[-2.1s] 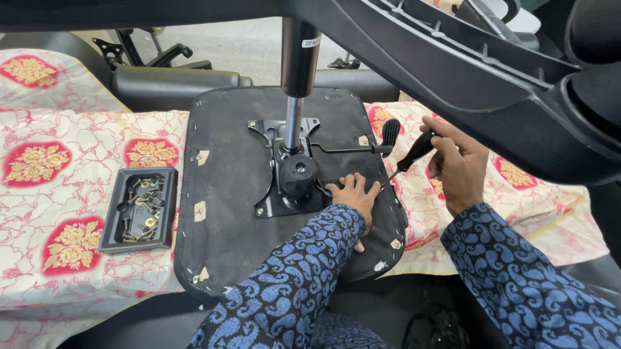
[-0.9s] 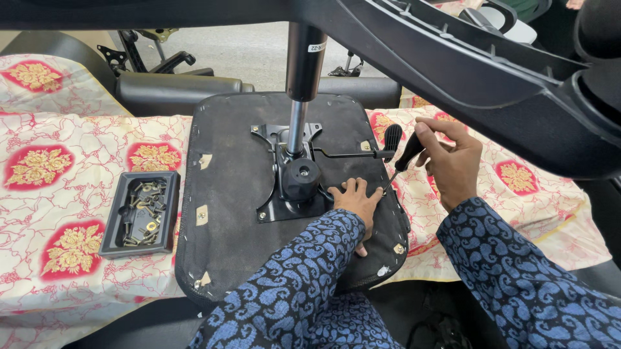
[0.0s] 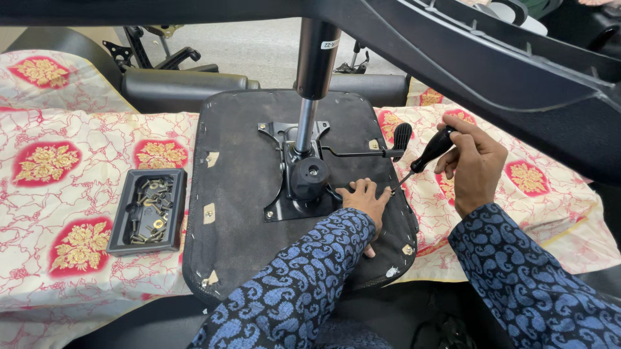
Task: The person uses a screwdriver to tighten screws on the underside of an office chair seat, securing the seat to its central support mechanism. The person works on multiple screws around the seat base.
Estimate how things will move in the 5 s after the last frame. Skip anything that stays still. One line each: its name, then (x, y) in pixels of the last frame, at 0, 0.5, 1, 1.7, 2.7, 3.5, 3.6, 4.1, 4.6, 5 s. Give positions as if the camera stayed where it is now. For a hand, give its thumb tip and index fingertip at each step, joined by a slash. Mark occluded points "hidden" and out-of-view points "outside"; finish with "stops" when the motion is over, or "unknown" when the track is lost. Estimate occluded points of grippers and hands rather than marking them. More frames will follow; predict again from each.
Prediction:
black-handled screwdriver: (425, 159) (419, 158) stops
right hand: (453, 133)/(444, 119) (444, 132)/(435, 118) (445, 132)/(438, 119) (435, 126)/(434, 113) (437, 134)/(433, 119) (422, 123)/(424, 110) (432, 125)/(429, 110) (442, 125)/(434, 110) stops

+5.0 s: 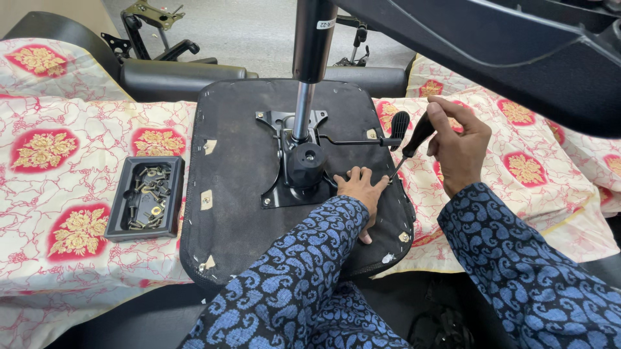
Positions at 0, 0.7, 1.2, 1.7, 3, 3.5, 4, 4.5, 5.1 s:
right hand: (435, 109)/(432, 100) (443, 111)/(435, 93) (445, 112)/(438, 97) (444, 109)/(440, 95) (444, 107)/(438, 95) (439, 106)/(433, 96) (444, 106)/(436, 96) (448, 103)/(444, 92) (436, 104)/(437, 93)

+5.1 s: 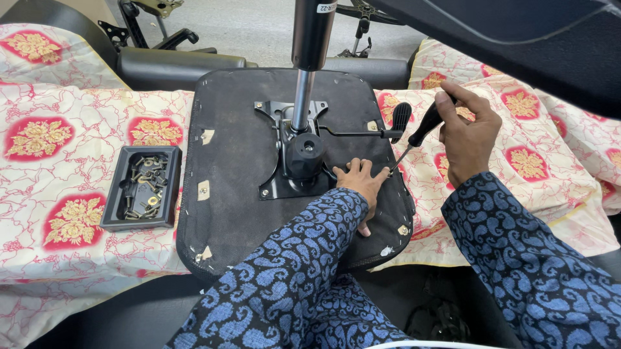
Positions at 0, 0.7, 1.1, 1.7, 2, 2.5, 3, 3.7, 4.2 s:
right hand: (441, 97)/(442, 86) (453, 97)/(445, 83) (446, 94)/(446, 80) (452, 98)/(446, 84) (443, 95)/(446, 86) (447, 96)/(448, 85) (447, 97)/(449, 87) (453, 100)/(447, 84) (459, 101)/(452, 84)

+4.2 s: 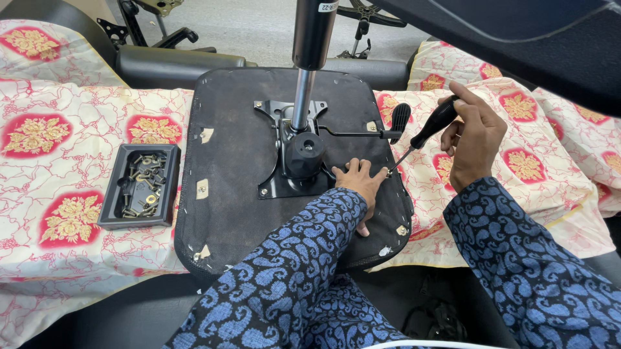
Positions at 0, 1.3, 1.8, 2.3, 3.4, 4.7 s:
right hand: (458, 102)/(451, 85) (445, 97)/(446, 83) (449, 98)/(446, 83) (457, 102)/(450, 81) (451, 98)/(450, 87) (451, 99)/(446, 89)

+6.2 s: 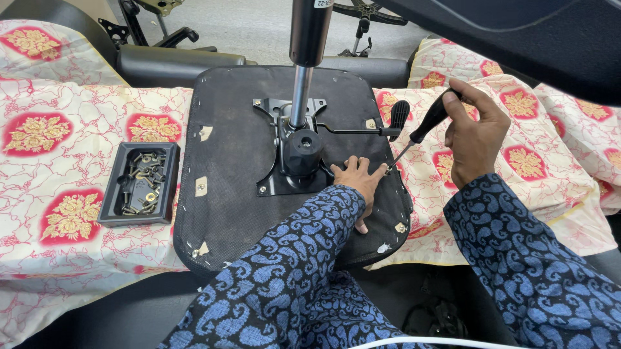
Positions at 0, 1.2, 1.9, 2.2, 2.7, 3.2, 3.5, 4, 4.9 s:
black-handled screwdriver: (423, 130) (435, 133) (442, 139) (449, 144) (451, 162) (423, 182) (415, 199) stops
left hand: (357, 222)/(385, 165) (355, 221)/(383, 165) (355, 220)/(383, 165) (355, 219)/(381, 163) (356, 221)/(381, 164) (358, 222)/(383, 166) (360, 233)/(373, 167) (357, 233)/(366, 169) (359, 234)/(368, 165)
right hand: (449, 99)/(450, 85) (448, 93)/(450, 87) (455, 99)/(448, 84) (455, 103)/(466, 90) (448, 179)/(461, 196) (428, 198)/(428, 203) (429, 164)/(432, 167) (382, 171)/(387, 169) (384, 172)/(389, 168)

